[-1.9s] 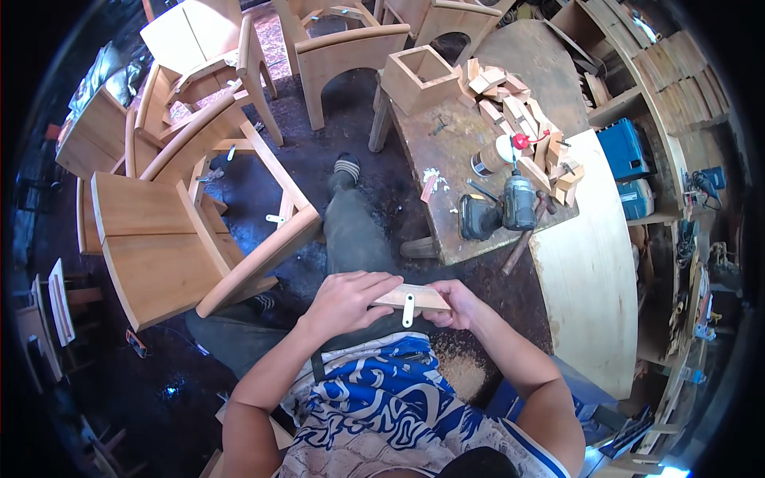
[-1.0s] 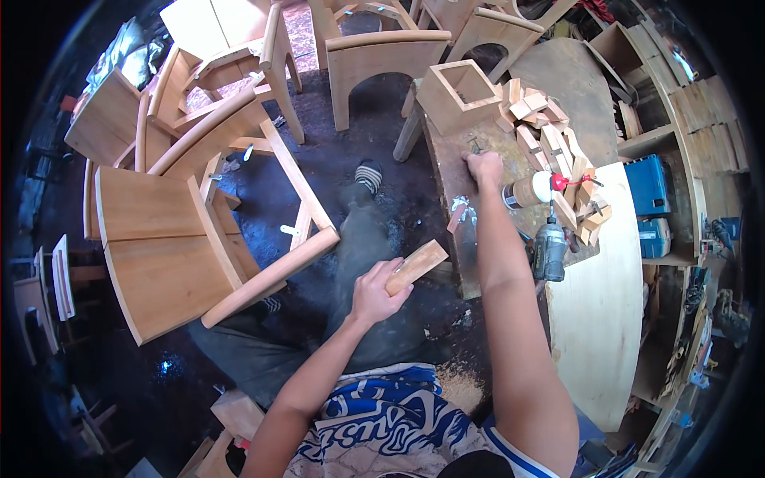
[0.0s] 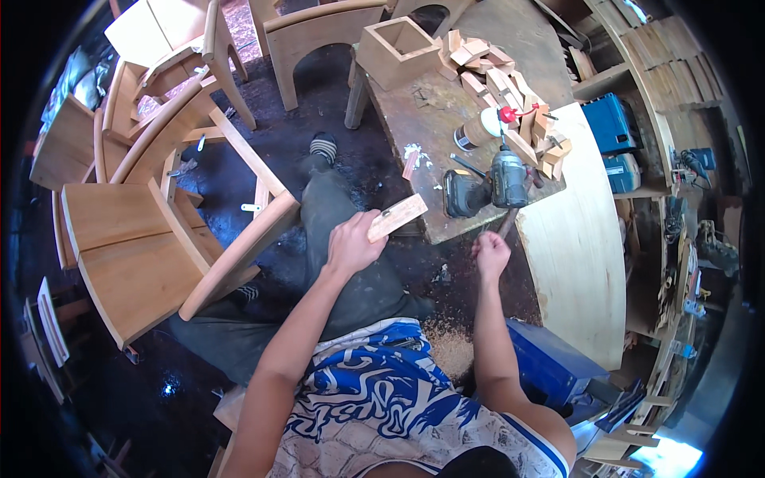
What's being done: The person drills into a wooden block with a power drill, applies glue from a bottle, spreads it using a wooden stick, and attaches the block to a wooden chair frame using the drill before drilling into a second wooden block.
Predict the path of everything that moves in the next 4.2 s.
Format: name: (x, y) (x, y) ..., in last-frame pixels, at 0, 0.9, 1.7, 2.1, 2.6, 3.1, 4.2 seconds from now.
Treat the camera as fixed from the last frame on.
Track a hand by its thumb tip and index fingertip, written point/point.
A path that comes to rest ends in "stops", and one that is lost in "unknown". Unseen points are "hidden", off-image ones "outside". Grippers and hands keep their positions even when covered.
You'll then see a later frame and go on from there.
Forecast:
right hand: (481, 231)/(477, 234) (513, 113)/(509, 110) (525, 145)/(521, 146) (487, 189)/(488, 177) (472, 136)/(470, 133) (436, 91)/(438, 90) (430, 136)/(436, 136)

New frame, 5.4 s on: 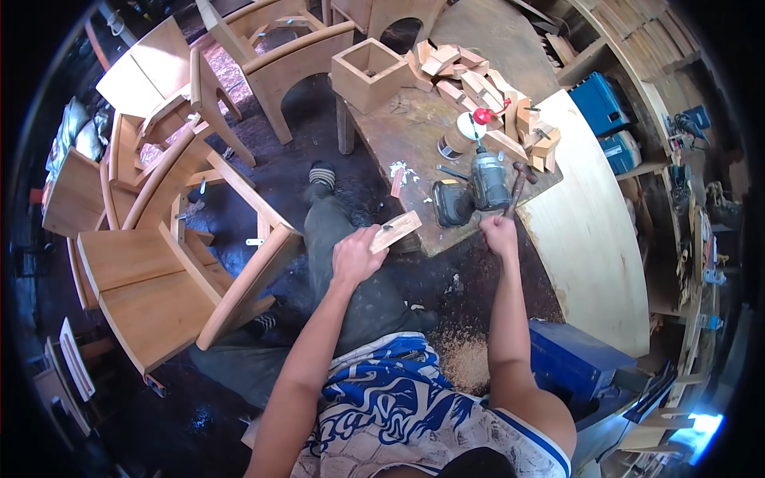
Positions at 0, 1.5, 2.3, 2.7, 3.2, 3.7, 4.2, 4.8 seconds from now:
cordless power drill: (488, 182) (488, 182) (488, 182) (489, 181) (512, 227) (490, 233) (482, 227) (477, 227)
black screw: hidden (482, 124) (481, 120) (475, 118) (430, 205) (426, 226) (422, 226) (419, 227)
right hand: (476, 221)/(478, 229) (475, 103)/(475, 109) (513, 198)/(508, 167) (461, 190)/(472, 186) (510, 253)/(508, 238) (498, 258)/(494, 239) (495, 254)/(491, 235) (494, 250)/(489, 236)

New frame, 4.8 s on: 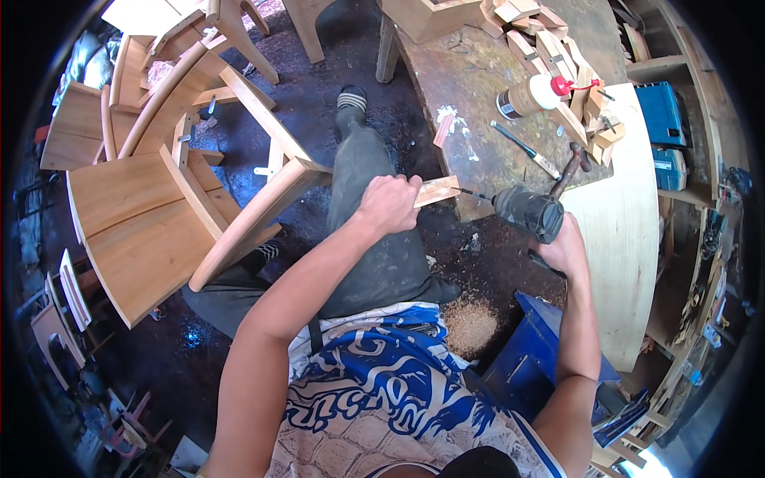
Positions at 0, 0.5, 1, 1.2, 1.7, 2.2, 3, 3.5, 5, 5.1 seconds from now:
angled wooden block: (434, 191) (435, 190) (436, 190) (435, 191) (434, 191) (436, 191) (435, 190) (435, 188) (394, 197) (395, 197)
cordless power drill: (530, 213) (521, 209) (519, 210) (518, 211) (511, 205) (506, 205) (505, 204) (510, 199) (558, 207) (558, 205)
left hand: (410, 209)/(406, 192) (410, 207)/(408, 194) (411, 207)/(409, 193) (412, 208)/(408, 192) (411, 207)/(407, 192) (413, 207)/(409, 190) (412, 210)/(409, 190) (413, 207)/(408, 188) (377, 232)/(411, 198) (379, 233)/(413, 198)
right hand: (535, 238)/(533, 219) (536, 232)/(529, 204) (536, 231)/(527, 203) (533, 231)/(523, 199) (531, 226)/(525, 200) (519, 221)/(515, 193) (518, 224)/(520, 206) (514, 225)/(523, 211) (517, 189)/(542, 182) (517, 190)/(538, 183)

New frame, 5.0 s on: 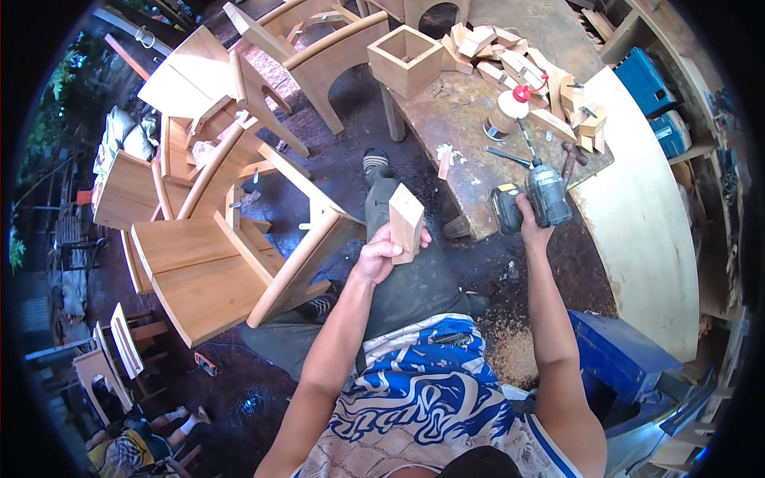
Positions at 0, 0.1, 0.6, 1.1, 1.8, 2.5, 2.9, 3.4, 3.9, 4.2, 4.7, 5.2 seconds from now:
angled wooden block: (405, 222) (406, 222) (407, 223) (406, 232) (404, 245) (427, 217) (443, 209) (444, 217) stops
cordless power drill: (546, 196) (547, 195) (547, 195) (550, 196) (550, 196) (550, 196) (552, 199) (561, 209) (537, 210) (532, 209) (529, 207) (523, 200)
black screw: hidden hidden (399, 200) (387, 209) (380, 220) (410, 198) (429, 201) (433, 220) (431, 225) stops
black screw: hidden hidden hidden hidden (520, 117) (522, 118) (527, 119) (493, 171) (473, 210) stops
left hand: (395, 250)/(422, 223) (396, 250)/(423, 222) (405, 226)/(412, 216) (416, 242)/(381, 200) (377, 234)/(391, 216) (423, 218)/(411, 200) (448, 219)/(430, 198) (443, 232)/(432, 211) stops
right hand: (519, 199)/(540, 186) (519, 200)/(537, 188) (529, 178)/(535, 176) (555, 161)/(552, 153) (522, 109)/(514, 105) (525, 117)/(516, 117) (534, 230)/(540, 195) (544, 235)/(548, 217) (543, 243)/(538, 219) (540, 241)/(535, 218) (540, 240)/(532, 214) (539, 231)/(531, 207)

